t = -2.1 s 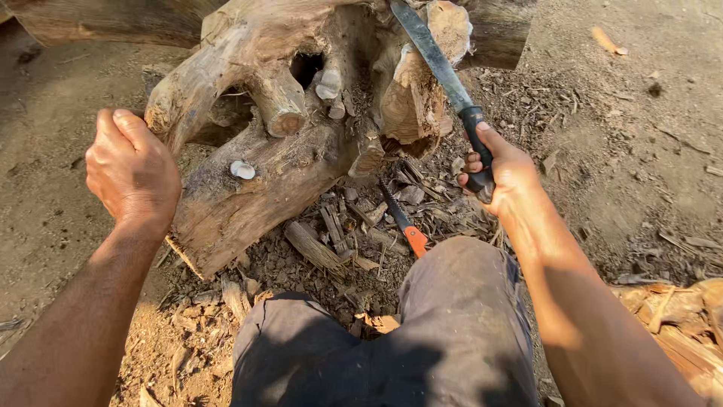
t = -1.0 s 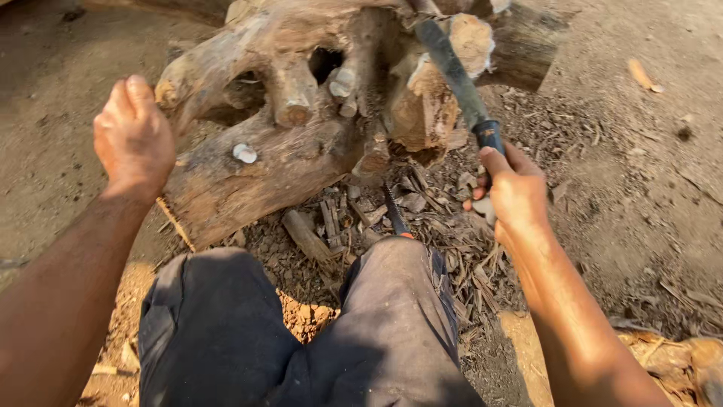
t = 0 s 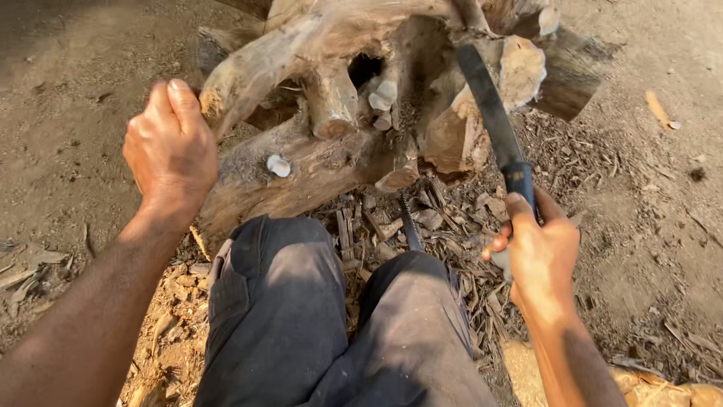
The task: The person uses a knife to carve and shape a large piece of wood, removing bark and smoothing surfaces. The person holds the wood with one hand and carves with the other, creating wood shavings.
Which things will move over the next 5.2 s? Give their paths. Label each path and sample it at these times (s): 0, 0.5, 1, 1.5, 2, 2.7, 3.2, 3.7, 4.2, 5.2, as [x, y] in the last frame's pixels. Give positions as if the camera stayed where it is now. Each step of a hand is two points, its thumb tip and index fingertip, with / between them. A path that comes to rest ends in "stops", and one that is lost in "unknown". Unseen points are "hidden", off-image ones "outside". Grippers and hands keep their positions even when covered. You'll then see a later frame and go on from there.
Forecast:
long knife with black handle: [508, 153] [511, 147] [502, 150] [495, 140] [499, 128] [460, 136] [490, 113] [464, 102] [469, 78] [438, 107]
left hand: [172, 79]/[190, 112] [176, 83]/[195, 112] [193, 84]/[201, 113] [197, 82]/[202, 110] [196, 83]/[198, 108] [197, 83]/[204, 105] [183, 78]/[196, 100] [196, 94]/[205, 114] [184, 88]/[195, 107] [193, 88]/[201, 106]
right hand: [508, 188]/[509, 174] [510, 192]/[512, 180] [503, 195]/[499, 193] [494, 176]/[494, 171] [504, 159]/[503, 160] [475, 186]/[497, 153] [477, 172]/[508, 141] [476, 159]/[508, 125] [489, 108]/[514, 81] [446, 162]/[470, 122]

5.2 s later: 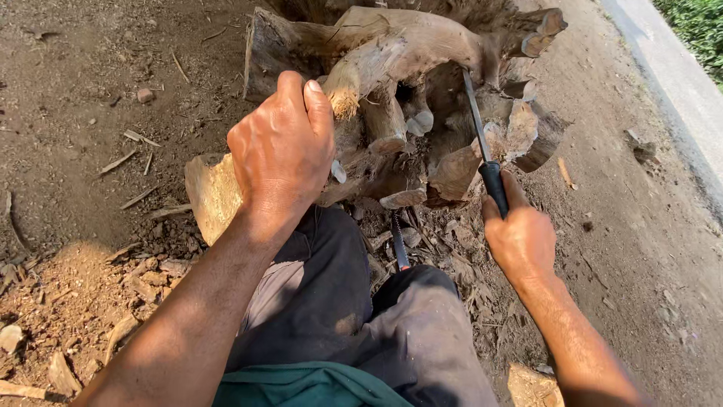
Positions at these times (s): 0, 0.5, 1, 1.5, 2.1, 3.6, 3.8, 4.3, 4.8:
long knife with black handle: [486, 154] [488, 155] [502, 116] [487, 145] [488, 162] [470, 153] [471, 138] [468, 165] [520, 190]
left hand: [314, 82]/[303, 100] [314, 85]/[304, 104] [317, 79]/[305, 98] [320, 82]/[310, 98] [320, 80]/[309, 93] [329, 84]/[313, 100] [326, 84]/[311, 98] [327, 86]/[312, 98] [333, 85]/[316, 100]
right hand: [487, 202]/[507, 172] [488, 200]/[514, 171] [501, 148]/[512, 129] [492, 199]/[511, 165] [484, 212]/[506, 180] [479, 193]/[494, 165] [460, 177]/[475, 152] [459, 201]/[474, 175] [507, 235]/[509, 229]

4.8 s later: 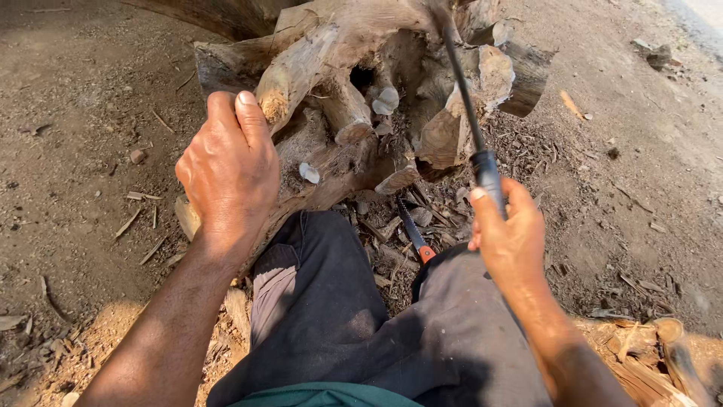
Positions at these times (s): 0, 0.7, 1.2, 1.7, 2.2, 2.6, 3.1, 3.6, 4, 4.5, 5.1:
long knife with black handle: [477, 138] [495, 46] [506, 40] [491, 39] [496, 43] [487, 30] [496, 32] [484, 28] [493, 39] [491, 61] [498, 65]
left hand: [245, 95]/[241, 114] [238, 100]/[233, 117] [235, 100]/[234, 118] [237, 92]/[233, 113] [232, 93]/[229, 113] [231, 96]/[225, 115] [227, 95]/[222, 110] [239, 93]/[231, 112] [236, 101]/[230, 121] stops
right hand: [476, 187]/[480, 180] [501, 99]/[503, 96] [507, 82]/[507, 84] [507, 85]/[503, 91] [525, 73]/[497, 89] [510, 74]/[493, 83] [501, 57]/[495, 67] [500, 55]/[490, 66] [507, 74]/[495, 83] [506, 88]/[496, 93] [499, 100]/[491, 107]

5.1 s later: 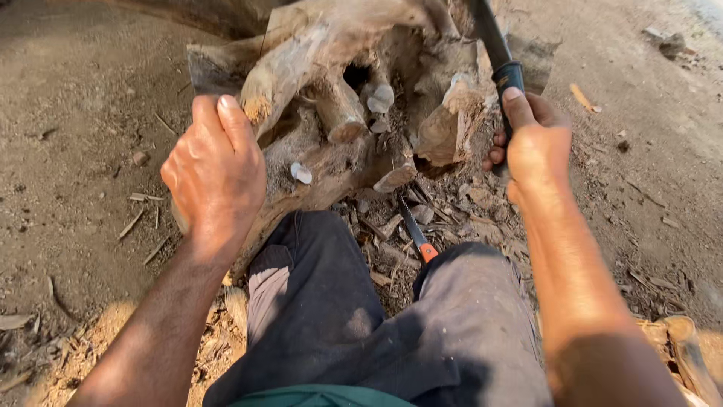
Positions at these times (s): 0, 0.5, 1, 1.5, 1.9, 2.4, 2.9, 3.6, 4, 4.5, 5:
long knife with black handle: [500, 57] [480, 24] [486, 57] [498, 56] [504, 179] [499, 78] [482, 104] [486, 118] [494, 72] [516, 72] [536, 60]
left hand: [225, 105]/[222, 122] [227, 106]/[226, 121] [226, 101]/[224, 110] [225, 106]/[223, 120] [215, 98]/[222, 120] [226, 93]/[220, 108] [219, 99]/[218, 121] [224, 103]/[223, 115] [224, 102]/[223, 114] [222, 99]/[221, 114] [221, 101]/[219, 119]
right hand: [502, 93]/[495, 100] [496, 53]/[482, 61] [502, 87]/[488, 97] [503, 97]/[490, 114] [499, 219]/[511, 214] [486, 112]/[491, 122] [480, 136]/[490, 128] [483, 152]/[480, 154] [508, 100]/[492, 108] [518, 106]/[495, 118] [534, 102]/[518, 108]

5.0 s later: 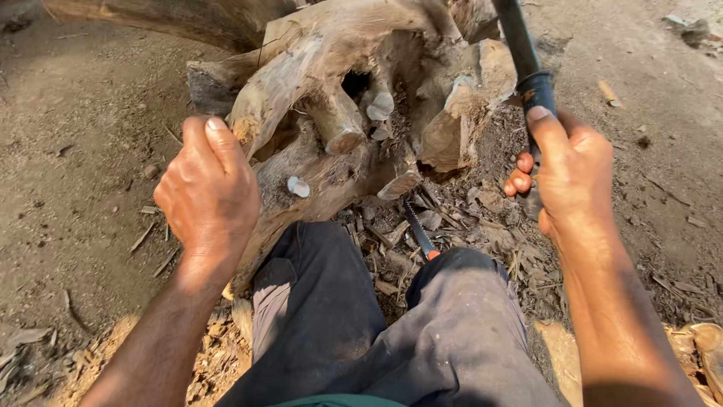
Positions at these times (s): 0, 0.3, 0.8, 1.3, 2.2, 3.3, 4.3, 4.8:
long knife with black handle: [529, 68] [515, 71] [461, 60] [489, 70] [422, 138] [446, 166] [409, 148] [406, 156]
right hand: [528, 110]/[514, 117] [530, 118]/[529, 116] [478, 101]/[480, 106] [498, 92]/[488, 102] [412, 189]/[422, 189] [453, 208]/[450, 204] [408, 197]/[417, 188] [389, 192]/[394, 176]

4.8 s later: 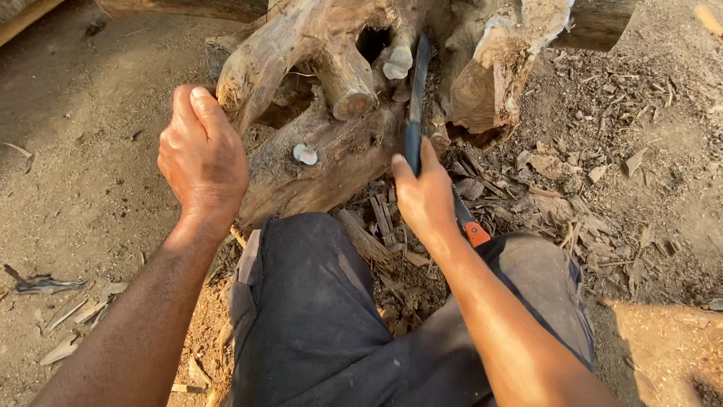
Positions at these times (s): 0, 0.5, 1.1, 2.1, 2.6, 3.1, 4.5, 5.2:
long knife with black handle: [415, 113] [417, 79] [423, 101] [413, 94] [424, 113] [426, 84] [405, 42] [405, 70]
left hand: [197, 92]/[213, 111] [200, 86]/[213, 105] [197, 89]/[215, 110] [201, 98]/[217, 110] [211, 97]/[221, 108] [212, 85]/[227, 99] [224, 96]/[225, 121] [233, 97]/[219, 103]
right hand: [395, 153]/[405, 136] [412, 129]/[427, 108] [411, 146]/[432, 122] [405, 126]/[421, 123] [427, 155]/[446, 145] [425, 126]/[451, 93] [414, 69]/[426, 76] [408, 109]/[425, 84]

